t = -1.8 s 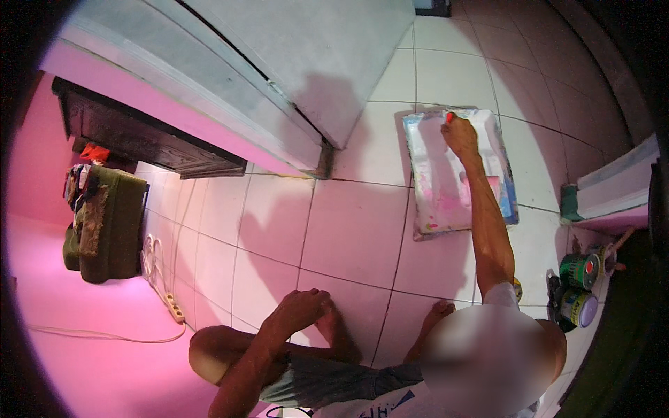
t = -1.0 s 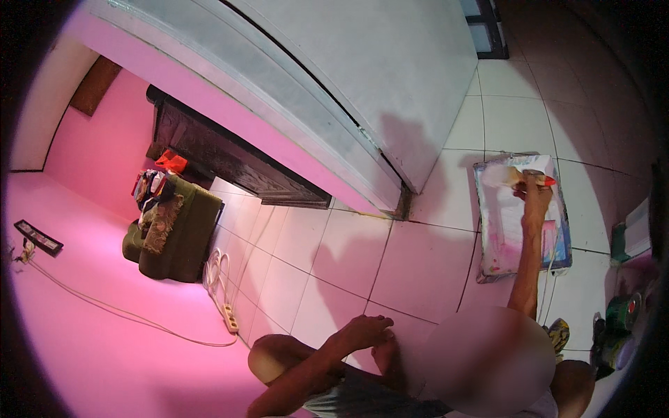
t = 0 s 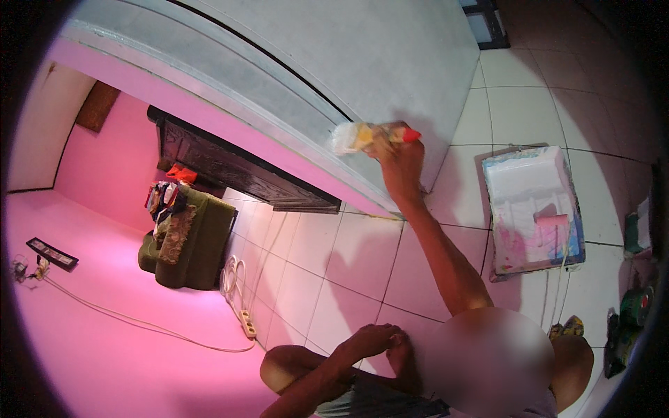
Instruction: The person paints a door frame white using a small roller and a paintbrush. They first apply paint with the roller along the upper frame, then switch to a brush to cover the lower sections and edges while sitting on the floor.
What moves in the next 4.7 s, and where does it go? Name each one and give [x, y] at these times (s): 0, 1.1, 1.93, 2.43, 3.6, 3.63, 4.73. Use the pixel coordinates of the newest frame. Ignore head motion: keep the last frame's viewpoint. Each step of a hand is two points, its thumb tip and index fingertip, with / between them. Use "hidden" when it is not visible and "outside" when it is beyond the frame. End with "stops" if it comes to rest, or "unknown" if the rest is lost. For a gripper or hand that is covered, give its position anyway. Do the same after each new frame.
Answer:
paintbrush with yellow, red-tipped handle: [371, 137] [375, 167] [333, 147] [310, 152] [328, 155] [330, 156] [353, 158]
right hand: [374, 131]/[376, 132] [372, 184]/[367, 174] [334, 166]/[327, 155] [320, 157]/[309, 150] [337, 146]/[335, 144] [340, 148]/[338, 145] [359, 153]/[357, 154]

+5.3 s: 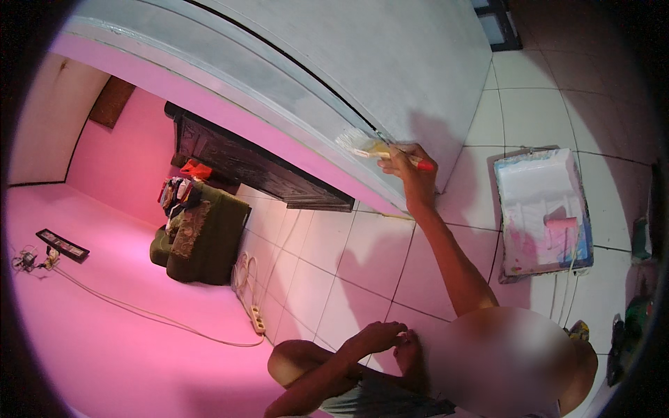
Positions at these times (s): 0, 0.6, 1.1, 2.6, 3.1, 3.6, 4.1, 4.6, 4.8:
paintbrush with yellow, red-tipped handle: [383, 150] [377, 158] [386, 158] [407, 177] [372, 118] [418, 180] [372, 119] [329, 90] [351, 92]
left hand: [403, 340]/[404, 330] [404, 340]/[405, 329] [404, 340]/[404, 330] [404, 340]/[406, 329] [403, 340]/[405, 329] [405, 338]/[406, 327] [412, 335]/[414, 324] [414, 334]/[419, 321] [418, 333]/[422, 321]
right hand: [393, 146]/[394, 147] [385, 157]/[384, 151] [397, 159]/[394, 155] [412, 182]/[410, 174] [368, 110]/[367, 112] [430, 176]/[427, 174] [373, 112]/[374, 114] [337, 82]/[338, 81] [348, 83]/[350, 85]

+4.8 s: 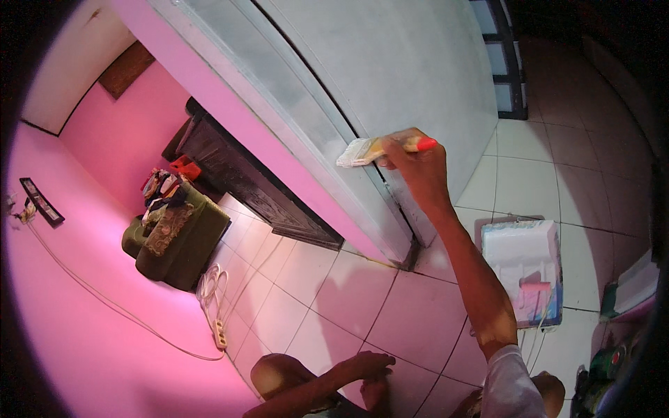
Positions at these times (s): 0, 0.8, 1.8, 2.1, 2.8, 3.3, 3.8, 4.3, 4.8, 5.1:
paintbrush with yellow, red-tipped handle: [383, 148] [443, 243] [581, 260] [554, 239] [537, 231] [527, 240] [531, 241] [523, 234] [539, 241] [543, 237]
paint-stained rectangular paint tray: [522, 273] [522, 273] [522, 273] [518, 270] [509, 256] [511, 236] stops
left hand: [389, 373]/[393, 362] [423, 355]/[424, 345] [458, 311]/[459, 311] [479, 304]/[480, 305] [481, 306]/[483, 308] [416, 361]/[418, 355] [407, 350]/[408, 346] [408, 347]/[407, 344] [418, 338]/[419, 336] [419, 340]/[420, 340]
right hand: [383, 139]/[382, 141] [453, 241]/[453, 238] [588, 262]/[586, 258] [554, 238]/[558, 234] [533, 231]/[540, 231] [523, 235]/[527, 241] [524, 242]/[528, 250] [519, 235]/[525, 241] [535, 239]/[538, 242] [540, 238]/[542, 242]

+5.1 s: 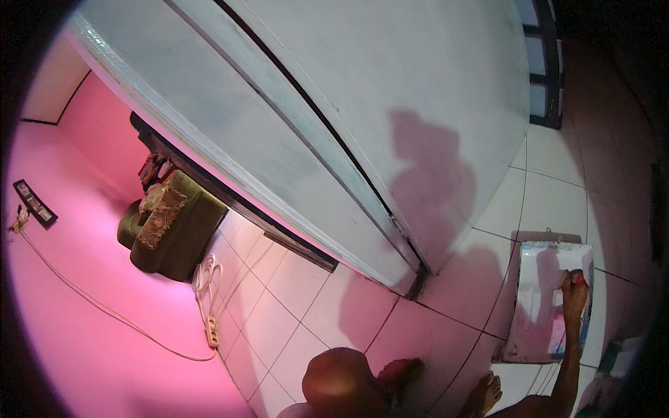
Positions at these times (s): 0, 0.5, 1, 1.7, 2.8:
paintbrush with yellow, red-tipped handle: [567, 279] [581, 248] [521, 134] [425, 217] [411, 229]
left hand: [415, 372]/[416, 370] [408, 366]/[409, 365] [383, 344]/[391, 339] [403, 389]/[409, 381] [406, 387]/[411, 382]
right hand: [563, 280]/[565, 284] [591, 248]/[585, 237] [560, 157]/[539, 123] [429, 240]/[434, 213] [412, 248]/[415, 226]

